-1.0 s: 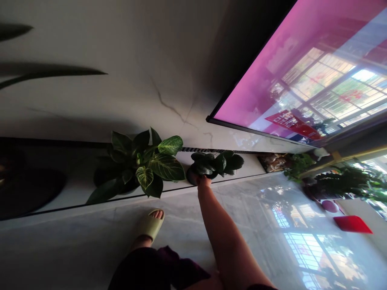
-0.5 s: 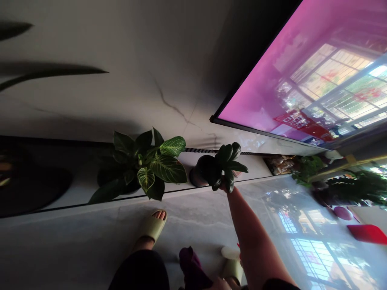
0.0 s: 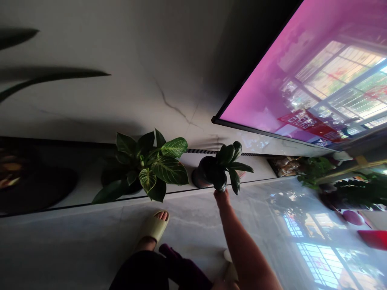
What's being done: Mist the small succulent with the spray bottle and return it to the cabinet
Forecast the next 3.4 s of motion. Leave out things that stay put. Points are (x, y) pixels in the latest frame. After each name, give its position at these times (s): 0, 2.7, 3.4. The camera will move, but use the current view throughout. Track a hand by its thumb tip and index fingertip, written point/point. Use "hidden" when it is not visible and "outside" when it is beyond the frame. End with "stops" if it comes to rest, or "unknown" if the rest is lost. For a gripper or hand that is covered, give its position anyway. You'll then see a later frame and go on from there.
right hand: (219, 185)/(219, 185) (221, 180)/(221, 183) (222, 180)/(223, 178)

